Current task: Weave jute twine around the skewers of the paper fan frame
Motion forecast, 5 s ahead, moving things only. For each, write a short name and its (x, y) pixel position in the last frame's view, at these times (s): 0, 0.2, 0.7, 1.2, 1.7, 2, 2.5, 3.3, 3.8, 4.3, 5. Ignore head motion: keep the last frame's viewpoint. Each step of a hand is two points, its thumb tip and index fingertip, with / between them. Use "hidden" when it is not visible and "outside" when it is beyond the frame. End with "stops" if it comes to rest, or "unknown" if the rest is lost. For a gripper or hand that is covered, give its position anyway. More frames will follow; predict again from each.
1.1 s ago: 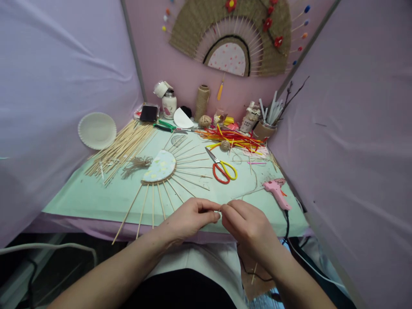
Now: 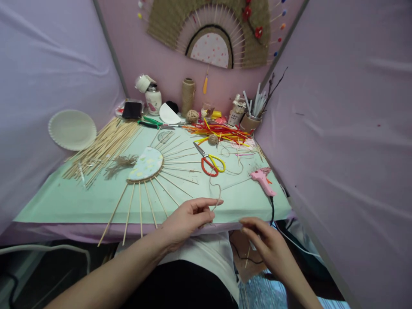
jute twine strand: (218, 194) (225, 197) (217, 193) (214, 197) (213, 197) (215, 199) (209, 192) (209, 183) (205, 184) (216, 190) (210, 164)
left hand: (218, 215)/(222, 203) (225, 224)/(228, 215) (223, 196)/(219, 204) (211, 178)/(209, 186) (214, 182)/(212, 187) (215, 185)/(214, 189) (215, 190)/(213, 196) (206, 182)/(208, 181) (201, 180)/(201, 180) (220, 191)/(211, 196) (183, 176)/(184, 188)
right hand: (243, 226)/(239, 224) (229, 206)/(226, 210) (218, 210)/(222, 223) (249, 235)/(251, 252) (246, 246)/(240, 245) (231, 215)/(230, 216) (214, 205)/(213, 212) (243, 244)/(238, 238) (211, 218)/(202, 208) (220, 206)/(213, 200) (224, 147)/(229, 157)

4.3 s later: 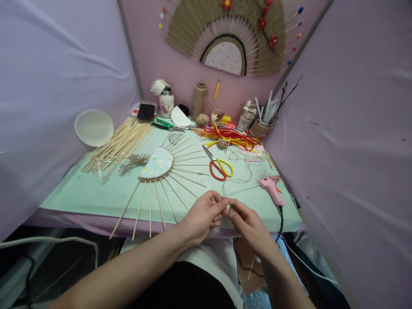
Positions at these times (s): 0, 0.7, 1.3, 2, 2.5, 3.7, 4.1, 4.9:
jute twine strand: (226, 194) (220, 167) (187, 182) (190, 185) (190, 185) (218, 191) (222, 176) (216, 167)
left hand: (230, 195)/(220, 199) (195, 177)/(195, 188) (183, 185)/(188, 189) (187, 189)/(188, 192) (187, 188)/(189, 188) (213, 244)/(221, 245) (156, 167)/(154, 160) (145, 164)/(136, 146)
right hand: (228, 210)/(221, 203) (235, 152)/(239, 162) (190, 179)/(192, 185) (194, 183)/(195, 190) (193, 187)/(196, 194) (217, 178)/(219, 185) (192, 178)/(193, 184) (190, 172)/(188, 176)

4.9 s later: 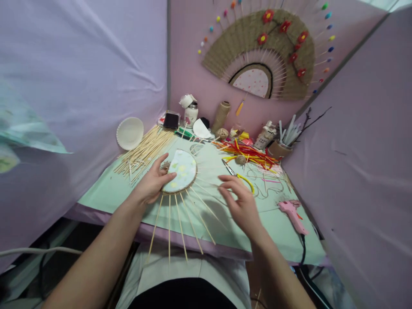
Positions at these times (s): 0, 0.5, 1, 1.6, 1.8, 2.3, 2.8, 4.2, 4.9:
jute twine strand: (252, 187) (264, 198) (260, 188) (240, 189) (237, 191) (257, 178) (248, 193) (235, 201) (235, 201)
paper fan frame with skewers: (184, 173) (206, 146) (217, 148) (210, 150) (212, 152) (208, 151) (202, 149) (213, 159) (217, 166)
pink hot glue gun: (292, 215) (292, 215) (292, 215) (292, 215) (292, 215) (292, 215) (292, 215) (325, 218) (256, 197)
left hand: (178, 173)/(168, 154) (199, 149)/(198, 136) (209, 147)/(212, 138) (203, 147)/(203, 138) (204, 149)/(204, 140) (200, 147)/(204, 139) (196, 146)/(204, 141) (208, 154)/(207, 144) (213, 163)/(213, 155)
right hand: (224, 188)/(221, 191) (287, 175)/(283, 178) (259, 156)/(255, 162) (237, 161)/(236, 162) (236, 164)/(236, 164) (279, 154)/(278, 157) (231, 164)/(226, 161) (323, 222)/(286, 215) (256, 199)/(249, 211)

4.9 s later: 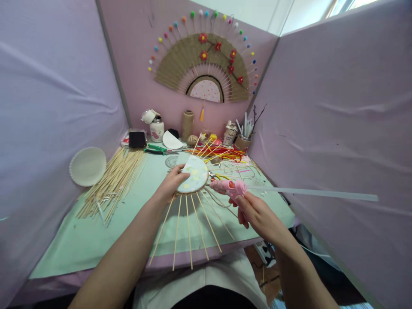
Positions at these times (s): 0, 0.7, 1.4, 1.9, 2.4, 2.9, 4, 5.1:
jute twine strand: (219, 202) (219, 202) (219, 202) (219, 202) (219, 202) (219, 202) (219, 202) (203, 172)
paper fan frame with skewers: (196, 175) (196, 176) (196, 177) (195, 177) (196, 177) (196, 177) (169, 163) (185, 171)
pink hot glue gun: (234, 193) (234, 194) (234, 193) (233, 193) (234, 194) (233, 192) (261, 191) (254, 199)
left hand: (191, 174)/(189, 165) (191, 174)/(189, 165) (191, 174)/(190, 166) (192, 175)/(190, 166) (193, 175)/(190, 166) (192, 175)/(190, 166) (161, 161)/(166, 155) (179, 168)/(178, 160)
right hand: (235, 195)/(233, 206) (234, 194)/(232, 206) (234, 195)/(233, 207) (234, 194)/(234, 208) (234, 195)/(234, 208) (234, 194)/(234, 209) (265, 189)/(267, 183) (206, 170)/(207, 173)

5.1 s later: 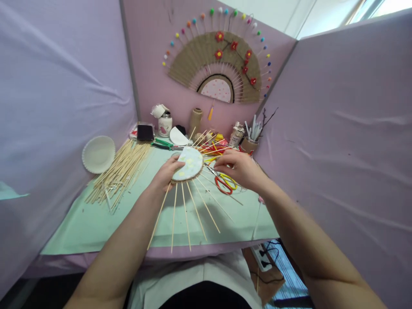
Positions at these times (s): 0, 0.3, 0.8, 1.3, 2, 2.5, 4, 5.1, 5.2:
jute twine strand: (214, 168) (206, 169) (205, 170) (205, 169) (205, 170) (204, 169) (236, 168) (212, 176) (214, 178)
right hand: (214, 167)/(215, 170) (206, 170)/(207, 171) (204, 172)/(206, 172) (203, 173)/(207, 173) (205, 170)/(207, 170) (204, 172)/(205, 170) (262, 159)/(257, 160) (216, 184)/(215, 177) (220, 188)/(219, 178)

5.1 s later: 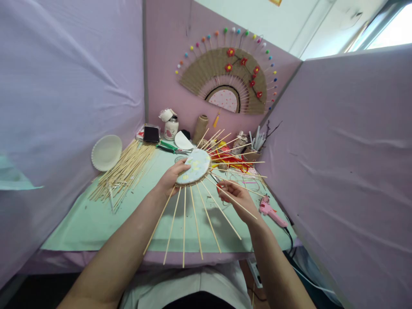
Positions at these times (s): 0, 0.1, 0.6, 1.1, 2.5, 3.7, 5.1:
jute twine strand: (218, 183) (220, 184) (245, 190) (244, 195) (245, 204) (245, 185) (229, 175)
left hand: (192, 166)/(193, 158) (192, 166)/(193, 158) (191, 166)/(193, 158) (192, 167)/(192, 159) (190, 165)/(190, 158) (193, 168)/(193, 161) (191, 169)/(199, 165)
right hand: (220, 191)/(219, 184) (224, 195)/(223, 185) (253, 185)/(253, 185) (258, 193)/(255, 193) (258, 200)/(254, 201) (263, 183)/(258, 180) (237, 171)/(235, 173)

